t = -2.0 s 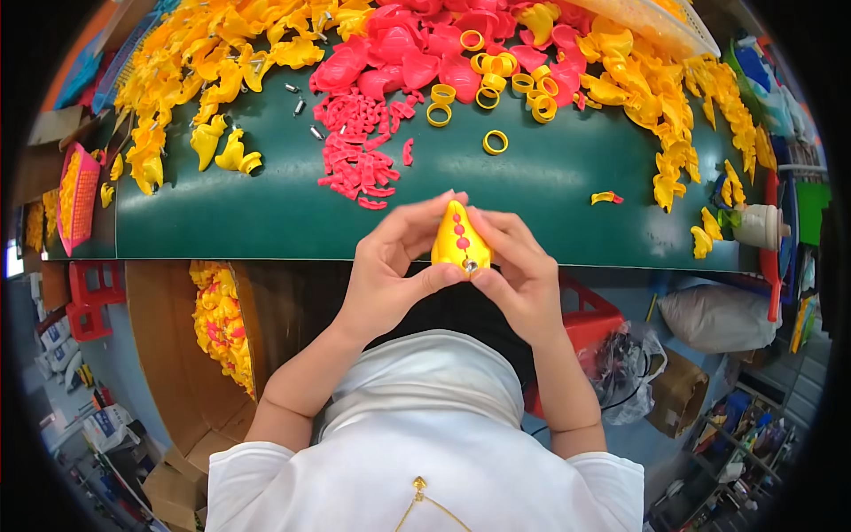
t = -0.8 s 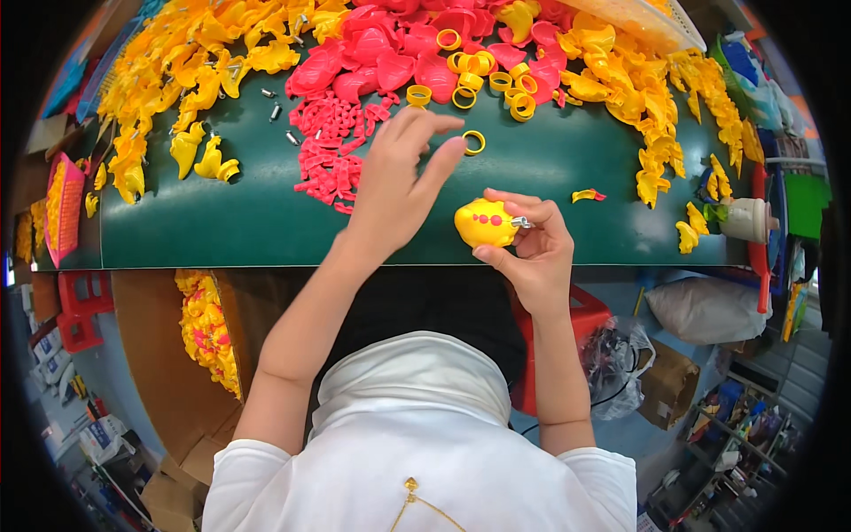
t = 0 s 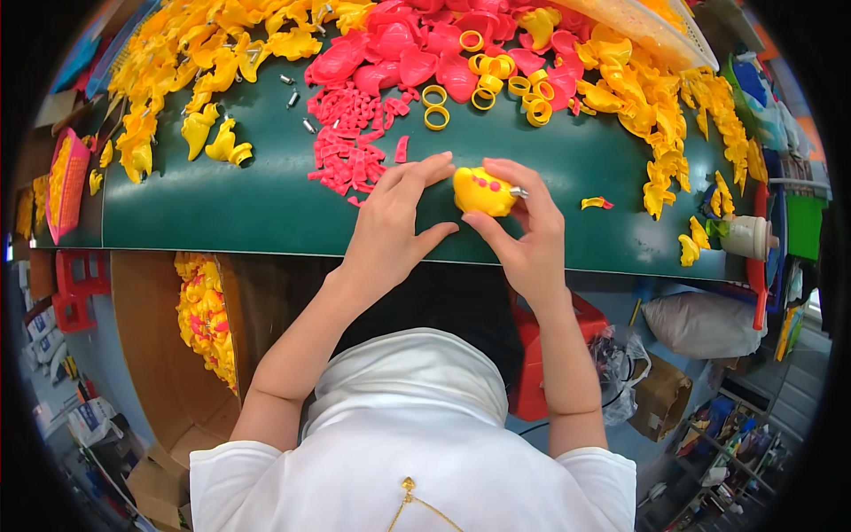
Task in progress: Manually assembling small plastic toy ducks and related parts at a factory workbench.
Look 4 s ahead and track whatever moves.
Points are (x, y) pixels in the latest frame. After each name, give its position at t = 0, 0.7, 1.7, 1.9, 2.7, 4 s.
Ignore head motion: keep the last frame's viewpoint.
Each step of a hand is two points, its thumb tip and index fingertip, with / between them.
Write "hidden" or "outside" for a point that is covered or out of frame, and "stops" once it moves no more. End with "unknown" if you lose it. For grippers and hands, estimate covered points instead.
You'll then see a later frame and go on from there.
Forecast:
assembled yellow toy duck body: (484, 193) (344, 229) hidden hidden hidden hidden
yellow duck half shell with metal pin: (226, 145) (226, 145) (393, 197) (437, 196) (429, 197) (422, 205)
small red plastic insert: (402, 149) (402, 149) (477, 175) (487, 178) (440, 188) hidden
red curved plastic shell: (457, 78) (457, 78) (457, 78) (457, 78) (457, 78) (451, 185)
left hand: (446, 225)/(449, 158) (338, 241)/(322, 208) (397, 243)/(386, 179) (430, 237)/(422, 207) (425, 228)/(427, 216) (417, 242)/(428, 221)
right hand: (472, 213)/(489, 163) (404, 221)/(405, 159) (480, 182)/(474, 157) (492, 188)/(488, 158) (456, 195)/(457, 188) (460, 178)/(462, 164)

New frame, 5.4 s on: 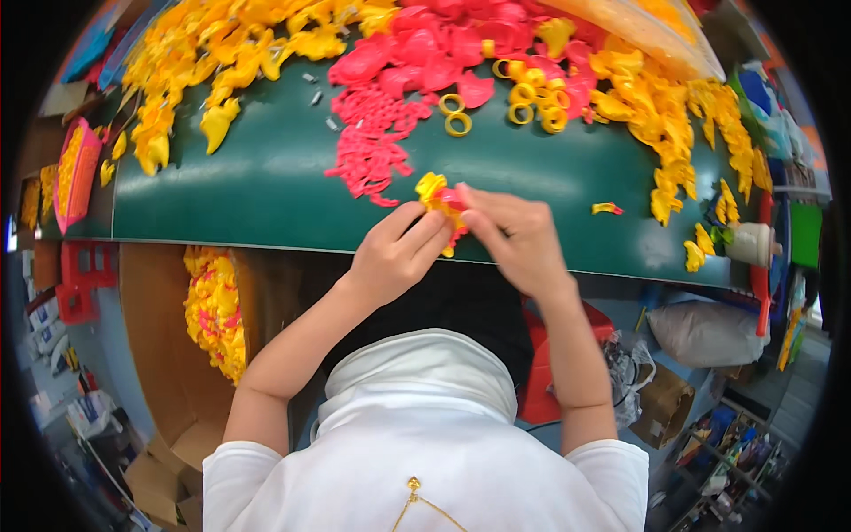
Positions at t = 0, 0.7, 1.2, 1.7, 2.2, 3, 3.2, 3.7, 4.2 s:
yellow duck half shell with metal pin: (437, 202) (490, 285) (441, 232) (447, 229) (445, 241) (449, 248) (449, 254) (512, 206) (488, 175)
red curved plastic shell: (451, 206) (491, 272) (425, 238) (455, 258) (456, 274) hidden hidden hidden hidden
yellow duck half shell: (664, 205) (660, 203) (520, 207) (494, 210) (477, 243) (465, 239) (468, 244) hidden hidden
yellow plastic ring: (457, 124) (457, 124) (457, 124) (457, 124) (457, 124) (457, 124) (457, 124) (448, 126) (460, 193)
left hand: (426, 241)/(442, 224) (479, 253)/(515, 256) (400, 209)/(435, 199) (444, 263)/(440, 188) (450, 283)/(447, 196) (467, 272)/(462, 220) (467, 272)/(462, 232) (461, 156)/(452, 140) (460, 212)/(451, 173)
right hand: (463, 218)/(456, 193) (645, 215)/(655, 202) (502, 204)/(484, 167) (486, 236)/(497, 189) (465, 273)/(477, 217) (470, 270)/(470, 231) (474, 271)/(473, 238) (507, 224)/(534, 182) (491, 192)/(497, 152)

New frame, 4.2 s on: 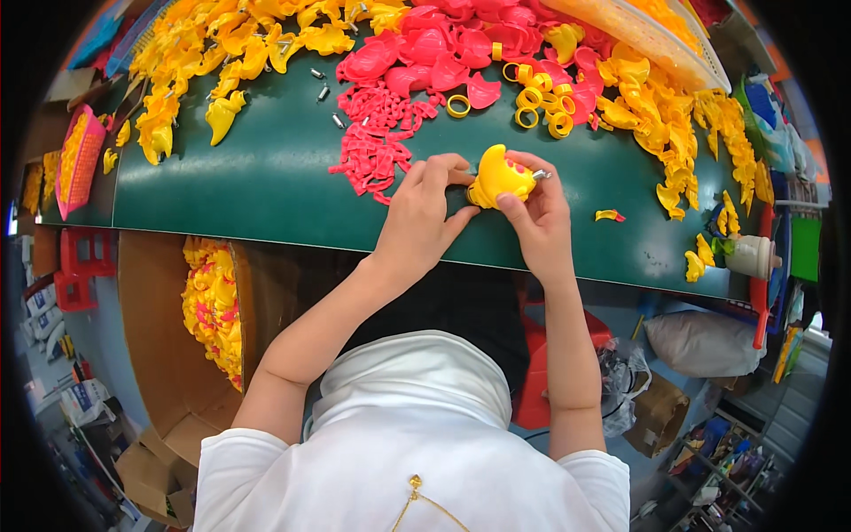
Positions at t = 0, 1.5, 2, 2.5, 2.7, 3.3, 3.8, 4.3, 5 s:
yellow duck half shell with metal pin: (500, 178) (466, 202) (466, 202) (466, 202) (466, 202) (466, 202) (466, 202) (482, 195) hidden
red curved plastic shell: (483, 92) (483, 92) (483, 92) (483, 92) (483, 92) (483, 92) (483, 92) (483, 92) (495, 150)
left hand: (470, 213)/(464, 173) (339, 383)/(340, 371) (331, 379)/(336, 365) (330, 380)/(334, 373) (328, 384)/(328, 372) (325, 387)/(326, 378) (316, 394)/(315, 388) (469, 233)/(475, 167) (231, 124)/(216, 101)
right hand: (502, 194)/(510, 155) (513, 371)/(505, 367) (512, 345)/(513, 335) (498, 393)/(504, 379) (495, 411)/(501, 395) (497, 420)/(504, 401) (519, 416)/(516, 413) (510, 105)/(508, 93) (504, 146)/(503, 135)

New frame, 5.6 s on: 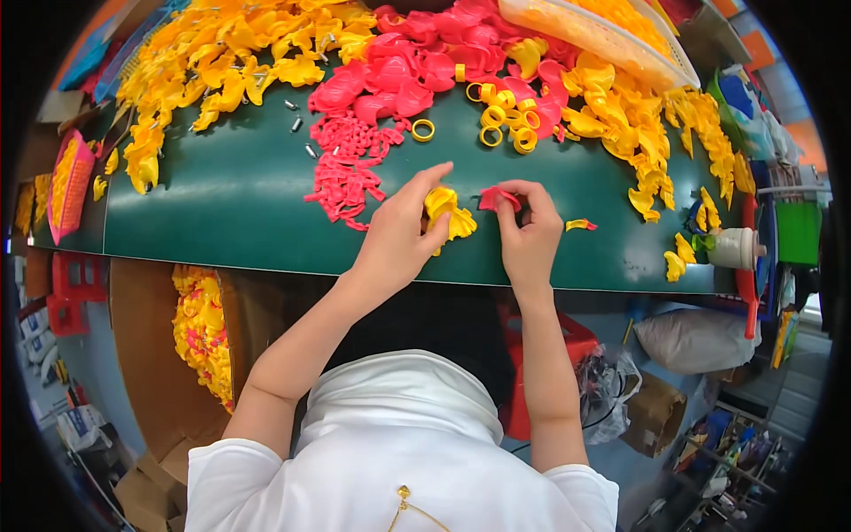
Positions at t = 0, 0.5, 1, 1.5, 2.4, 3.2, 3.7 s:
yellow duck half shell: (448, 215) (453, 195) (466, 244) (473, 249) (474, 254) (474, 252) (434, 253)
red curved plastic shell: (497, 199) (502, 202) (479, 239) (482, 238) (489, 240) (484, 241) (435, 231)
left hand: (447, 221)/(451, 175) (425, 227)/(445, 206) (446, 274)/(454, 256) (446, 281)/(467, 261) (454, 278)/(471, 264) (460, 279)/(464, 269) (427, 272)/(427, 264)
right hand: (501, 196)/(504, 185) (506, 199)/(510, 194) (484, 239)/(493, 236) (492, 239)/(497, 232) (502, 242)/(505, 236) (497, 256)/(492, 232) (401, 161)/(398, 147)

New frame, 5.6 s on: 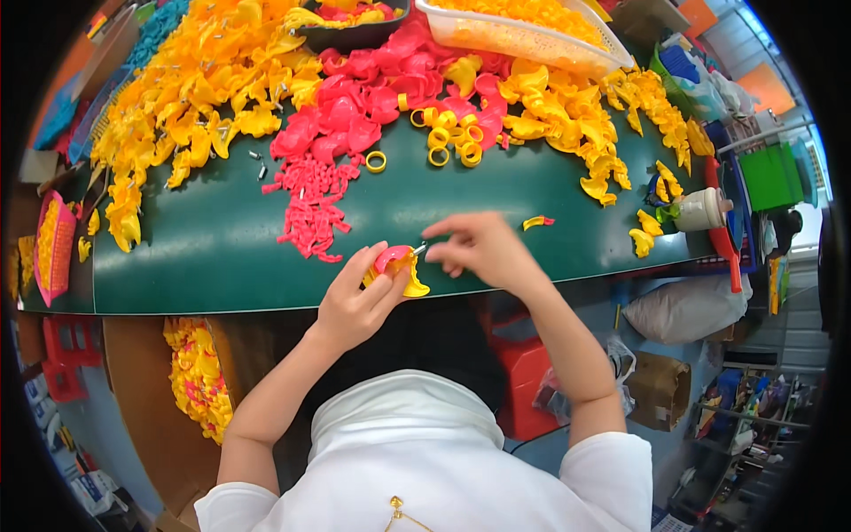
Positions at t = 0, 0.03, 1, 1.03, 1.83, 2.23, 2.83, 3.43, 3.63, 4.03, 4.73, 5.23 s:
yellow duck half shell: (402, 275) (401, 271) (401, 267) (397, 269) (396, 271) (401, 269) (399, 271) (402, 286) (422, 319) (418, 295) (377, 283) (386, 289)
red curved plastic shell: (392, 257) (391, 253) (387, 254) (383, 256) (395, 258) (392, 257) (394, 259) (386, 278) (403, 320) (402, 307) (384, 305) hidden
small metal pin: (419, 249) (418, 244) (408, 238) (403, 241) (401, 236) (405, 234) (403, 235) (401, 246) (406, 283) (387, 273) (357, 287) (386, 307)
small red plastic insert: hidden hidden hidden hidden hidden (454, 228) (417, 251) (419, 265) (412, 266) (398, 267) (371, 268) (391, 278)
yellow duck half shell: hidden hidden hidden hidden hidden hidden hidden hidden hidden (541, 131) (446, 229) (412, 283)
left hand: (400, 291)/(406, 266) (400, 289)/(406, 265) (397, 292)/(402, 276) (395, 294)/(401, 277) (408, 296)/(421, 277) (395, 294)/(395, 241) (402, 289)/(394, 244) (415, 329)/(380, 247) (384, 268)/(443, 270) (383, 280)/(431, 253) (362, 307)/(374, 240) (402, 326)/(383, 242)
right hand: (439, 232)/(438, 230) (455, 211)/(454, 209) (426, 205)/(423, 196) (414, 203)/(411, 194) (430, 186)/(434, 179) (467, 236)/(461, 224) (426, 261)/(423, 254) (426, 283)/(421, 268) (455, 280)/(449, 267) (533, 148)/(533, 122) (454, 253)/(428, 222) (404, 311)/(403, 257)

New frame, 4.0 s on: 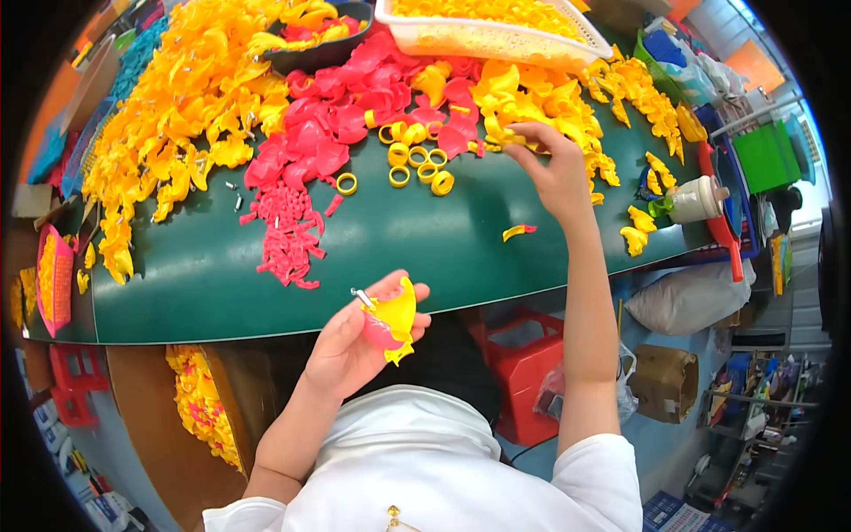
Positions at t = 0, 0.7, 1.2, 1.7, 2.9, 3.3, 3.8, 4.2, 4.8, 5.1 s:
yellow duck half shell: (394, 319) (352, 309) (362, 314) (366, 317) (371, 327) (379, 324) (470, 256) (471, 237) (406, 261) (396, 258)
red curved plastic shell: (378, 331) (360, 330) hidden hidden hidden hidden hidden hidden hidden hidden
small metal pin: (363, 298) (332, 315) (364, 331) (371, 333) (405, 328) (416, 324) (503, 251) (502, 234) (432, 253) (419, 250)
small red plastic insert: (374, 291) (345, 295) (366, 303) (372, 304) (372, 321) (381, 319) (483, 242) (449, 246) (404, 251) (391, 249)
yellow duck half shell: (516, 138) (422, 248) (387, 307) (391, 308) (385, 312) (392, 309) hidden hidden hidden hidden
yellow plastic ring: (399, 176) (399, 176) (399, 176) (399, 176) (399, 176) (399, 176) (401, 175) (407, 249) hidden hidden
left hand: (354, 307)/(406, 275) (336, 335)/(349, 265) (379, 350)/(358, 267) (383, 355)/(365, 271) (386, 338)/(368, 306) (399, 341)/(383, 305) (427, 201)/(401, 176) (406, 266)/(408, 238) (387, 284)/(375, 233) (361, 294)/(348, 246)
right hand: (509, 157)/(507, 129) (433, 272)/(403, 243) (382, 335)/(377, 281) (384, 337)/(381, 280) (391, 349)/(393, 323) (401, 339)/(401, 317) (449, 281)/(474, 232) (478, 247)/(475, 211) (399, 282)/(405, 236) (392, 277)/(394, 233)

